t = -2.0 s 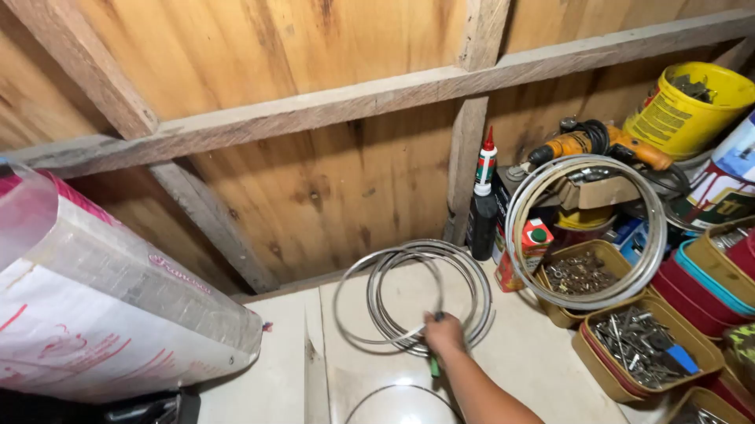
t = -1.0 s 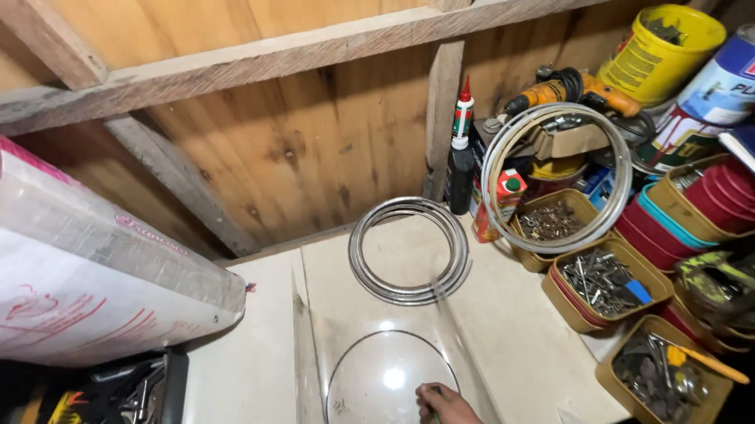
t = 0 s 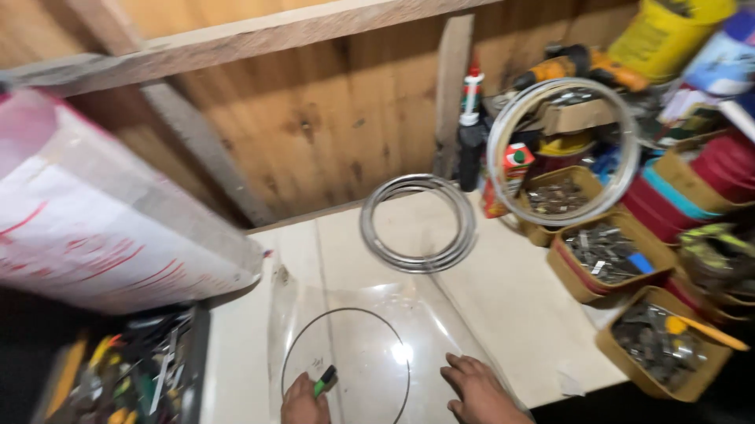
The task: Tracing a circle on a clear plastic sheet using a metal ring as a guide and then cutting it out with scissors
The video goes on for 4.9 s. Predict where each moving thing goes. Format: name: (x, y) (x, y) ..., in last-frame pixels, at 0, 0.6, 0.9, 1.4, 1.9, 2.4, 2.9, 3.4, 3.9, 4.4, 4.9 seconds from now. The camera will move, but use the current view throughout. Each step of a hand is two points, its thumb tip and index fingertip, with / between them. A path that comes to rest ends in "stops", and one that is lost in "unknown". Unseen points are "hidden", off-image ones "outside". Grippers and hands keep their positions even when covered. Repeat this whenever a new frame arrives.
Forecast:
clear plastic sheet: (380, 357) (362, 360) (366, 356) (379, 351) (404, 337) (395, 344) (402, 335) (402, 337) stops
thin dark metal ring: (347, 371) (328, 378) (329, 375) (375, 374) (394, 363) (399, 365) (412, 352) (413, 350) (403, 351) stops
green marker: (321, 385) (313, 399) (344, 399) (441, 408) (362, 386) (353, 395) (364, 388) (344, 381) (337, 389) (337, 392) (421, 376)
black marker cap: (329, 375) (323, 389) (354, 392) (454, 411) (370, 376) (359, 383) (371, 377) (350, 368) (344, 377) (343, 379) (432, 369)
left hand: (320, 393)/(308, 374) (313, 408)/(306, 397) (343, 409)/(339, 399) (434, 413)/(433, 399) (364, 398)/(354, 385) (357, 403)/(351, 396) (365, 396)/(363, 393) (351, 385)/(334, 369) (341, 393)/(326, 373) (341, 395)/(325, 377) (418, 386)/(414, 377)
right hand: (454, 407)/(444, 369) (437, 412)/(447, 353) (442, 408)/(449, 353) (457, 405)/(454, 349) (460, 398)/(465, 347) (461, 396)/(466, 342) (462, 374)/(469, 338) (467, 385)/(471, 339) (457, 381)/(459, 336) (457, 385)/(460, 340) (448, 370)/(445, 337)

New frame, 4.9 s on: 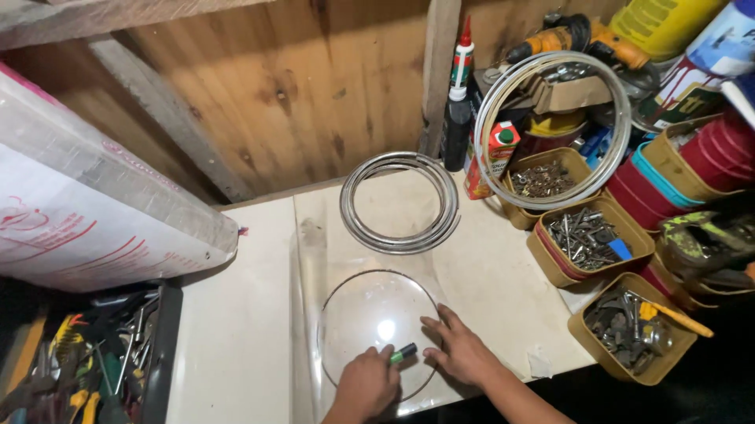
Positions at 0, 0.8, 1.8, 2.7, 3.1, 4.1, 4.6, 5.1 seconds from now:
green marker: (398, 357) (416, 349) (321, 356) stops
black marker cap: (409, 350) (430, 345) (467, 325) hidden hidden hidden hidden hidden
left hand: (394, 367)/(391, 357) (405, 359)/(398, 362) (329, 358)/(319, 351) (328, 371)/(318, 346) (330, 374)/(319, 344) (336, 376)/(317, 343) (336, 373)/(318, 343) (334, 366)/(315, 343)
right hand: (426, 351)/(424, 318) (432, 353)/(428, 343) (461, 332)/(459, 319) (431, 376)/(445, 322) stops

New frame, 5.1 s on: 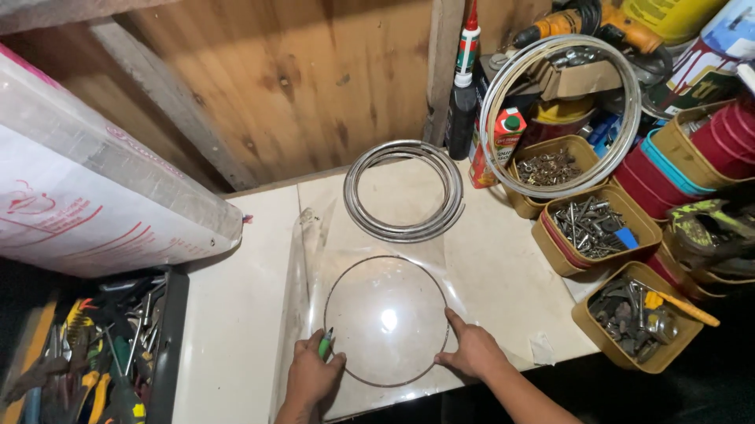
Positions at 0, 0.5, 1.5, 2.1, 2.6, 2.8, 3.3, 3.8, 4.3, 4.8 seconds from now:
green marker: (326, 344) (328, 297) (441, 268) (448, 277) (413, 249) (393, 243) (340, 257) (321, 311) (345, 374) (400, 389)
left hand: (338, 353)/(319, 330) (329, 308)/(323, 289) (448, 276)/(438, 278) (451, 285)/(443, 286) (421, 256)/(415, 258) (399, 251)/(394, 251) (345, 263)/(341, 264) (323, 318)/(319, 313) (345, 383)/(342, 382) (395, 400)/(390, 395)
right hand: (436, 360)/(448, 307) (435, 361)/(448, 309) (435, 364)/(448, 313) (434, 365)/(450, 323) (436, 363)/(450, 310) stops

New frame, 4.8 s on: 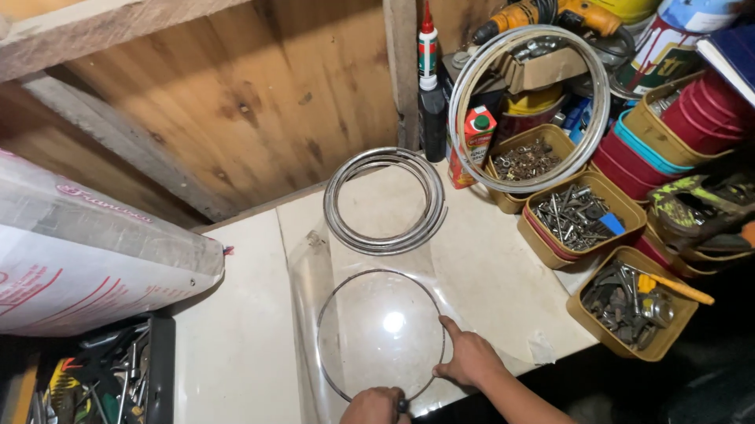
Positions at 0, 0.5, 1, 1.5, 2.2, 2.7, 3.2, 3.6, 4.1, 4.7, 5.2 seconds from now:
green marker: (402, 405) (434, 387) (402, 370) (422, 372) (433, 384) (412, 368) (418, 352) (436, 361) (442, 337) (421, 292) (422, 297)
left hand: (399, 418)/(393, 412) (432, 397)/(432, 387) (409, 379)/(406, 375) (427, 381)/(425, 379) (432, 395)/(433, 379) (414, 384)/(416, 372) (423, 360)/(415, 361) (431, 373)/(430, 366) (440, 349)/(435, 343) (428, 301)/(424, 291) (427, 306)/(422, 304)
right hand: (434, 374)/(443, 316) (433, 370)/(443, 316) (433, 373)/(443, 335) (456, 360)/(442, 337) (462, 364)/(443, 338) (438, 371)/(443, 338) (431, 376)/(451, 346) (446, 376)/(455, 335) (449, 377)/(458, 332) (430, 377)/(459, 332) (433, 376)/(443, 339)

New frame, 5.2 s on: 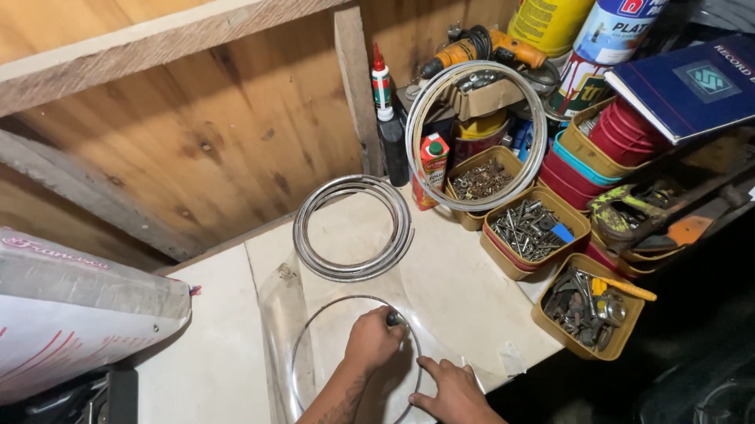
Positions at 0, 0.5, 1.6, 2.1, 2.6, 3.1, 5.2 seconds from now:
green marker: (394, 319) (404, 315) (420, 360) (423, 368) (421, 365) (429, 368) (561, 321)
black marker cap: hidden hidden (443, 361) (447, 361) (445, 357) (437, 366) (568, 312)
left hand: (399, 327)/(395, 326) (407, 326)/(400, 324) (415, 369)/(417, 359) (417, 380)/(416, 371) (415, 378)/(414, 367) (421, 384)/(416, 374) (560, 332)/(559, 329)
right hand: (411, 399)/(419, 359) (409, 398)/(419, 364) (445, 377)/(437, 345) (449, 343)/(444, 351) (450, 342)/(445, 349) (439, 347)/(437, 356) unknown

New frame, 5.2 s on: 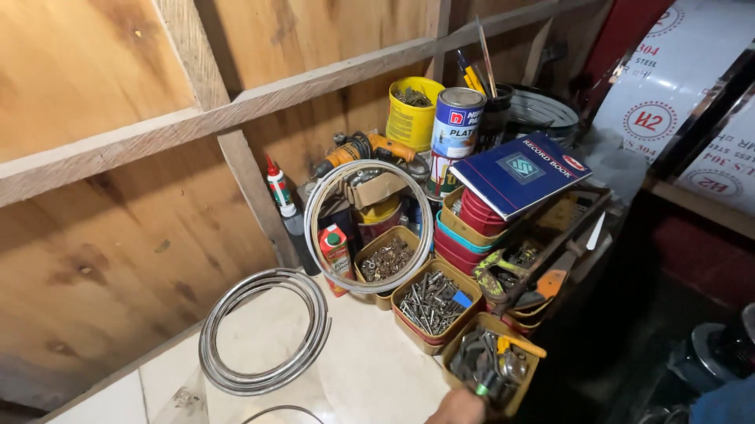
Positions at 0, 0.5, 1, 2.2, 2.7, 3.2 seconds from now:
clear plastic sheet: (271, 406) (271, 406) (271, 406) (271, 406) outside outside
thin dark metal ring: (283, 418) (283, 418) (283, 418) (283, 418) outside outside
green marker: (481, 390) (426, 322) (428, 309) stops
black marker cap: (488, 378) (429, 305) (432, 293) stops
left hand: (479, 403)/(481, 399) (430, 341)/(412, 311) outside unknown

